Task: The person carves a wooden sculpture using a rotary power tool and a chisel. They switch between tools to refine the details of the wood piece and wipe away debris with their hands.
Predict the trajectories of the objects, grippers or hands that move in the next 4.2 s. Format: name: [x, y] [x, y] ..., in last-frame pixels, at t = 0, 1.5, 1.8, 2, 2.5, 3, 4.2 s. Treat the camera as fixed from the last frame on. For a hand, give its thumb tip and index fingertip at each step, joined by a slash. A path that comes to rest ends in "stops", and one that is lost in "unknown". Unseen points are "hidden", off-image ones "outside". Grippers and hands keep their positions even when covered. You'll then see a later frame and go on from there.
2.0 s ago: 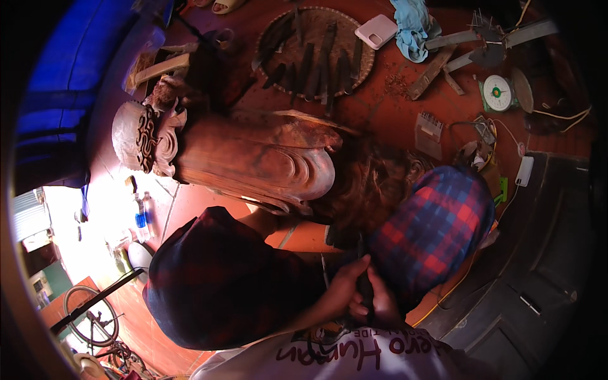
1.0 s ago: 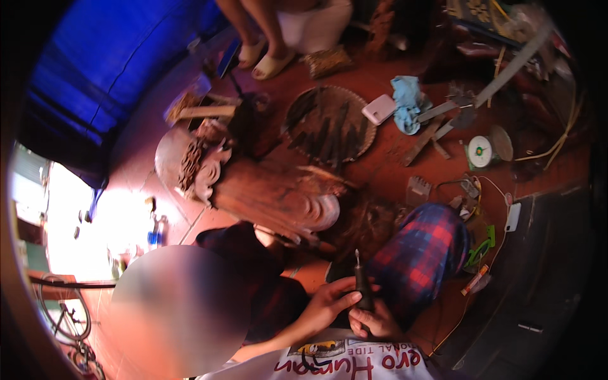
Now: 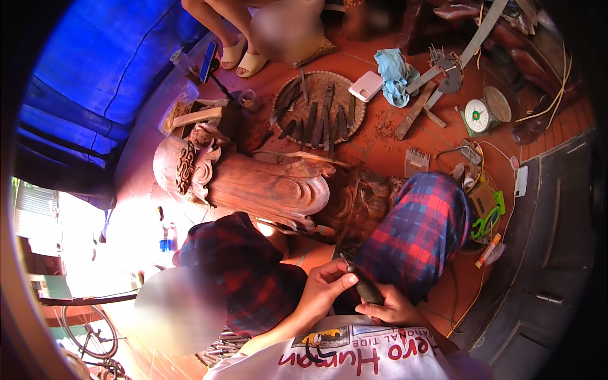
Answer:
dark gray corded rotary carving tool: [363, 283] [234, 46] [221, 10] outside [197, 135] [236, 201] [219, 192]
left hand: [351, 273]/[355, 269] [192, 94]/[213, 56] unknown
right hand: [357, 310]/[364, 306] [478, 215]/[488, 205] [468, 212]/[480, 203] [470, 216]/[481, 206] [477, 135]/[480, 119] [240, 216]/[226, 172] [217, 196]/[213, 187]

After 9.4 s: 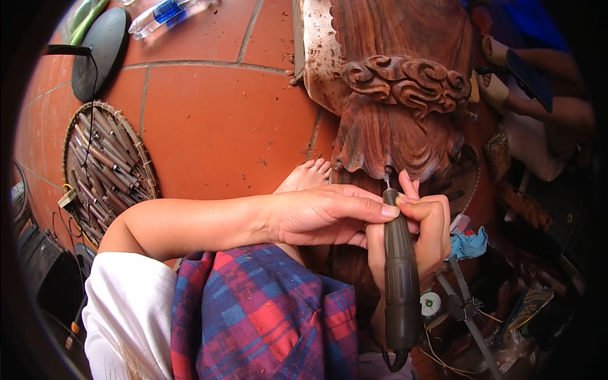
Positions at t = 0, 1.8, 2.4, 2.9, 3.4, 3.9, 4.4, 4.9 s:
dark gray corded rotary carving tool: [400, 266] [372, 292] [372, 284] [391, 288] [433, 273] [444, 255] stops
right hand: [381, 206]/[400, 206] [352, 269]/[387, 249] [352, 274]/[386, 251] [379, 264]/[401, 249] [430, 228]/[438, 227] [437, 206]/[450, 210] [435, 201]/[447, 206] [434, 200]/[447, 206]

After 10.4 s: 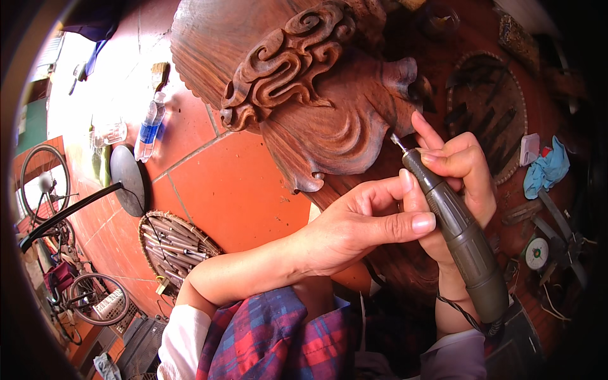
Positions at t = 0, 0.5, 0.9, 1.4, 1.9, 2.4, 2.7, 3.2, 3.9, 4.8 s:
dark gray corded rotary carving tool: [458, 231] [458, 231] [458, 231] [447, 278] [441, 298] [499, 216] [492, 204] [491, 196] [491, 190] [498, 189]
right hand: [411, 171]/[429, 165] [410, 176]/[430, 167] [409, 176]/[430, 167] [411, 206]/[431, 206] [411, 237]/[444, 236] [448, 147]/[476, 147] [439, 140]/[464, 140] [438, 135]/[461, 134] [430, 135]/[455, 128] [433, 127]/[458, 124]

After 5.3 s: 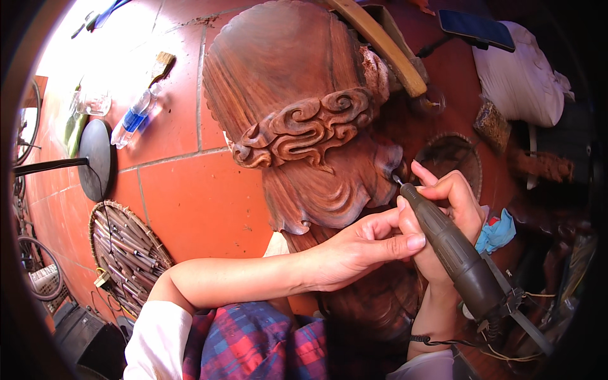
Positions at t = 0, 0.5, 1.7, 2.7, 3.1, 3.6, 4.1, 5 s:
dark gray corded rotary carving tool: [449, 247] [450, 243] [450, 241] [442, 292] [411, 325] [398, 329] [358, 330] [363, 291]
left hand: [419, 235]/[429, 232] [420, 227]/[427, 229] [415, 230]/[435, 221] [424, 261]/[441, 271] [424, 286]/[420, 307] [407, 296]/[391, 314] [369, 312]/[365, 322] [376, 313]/[365, 313]
right hand: [413, 196]/[428, 200] [410, 194]/[425, 198] [406, 193]/[424, 194] [422, 239]/[442, 246] [399, 281]/[423, 284] [378, 296]/[408, 287] [351, 304]/[378, 295] [458, 337]/[467, 336]

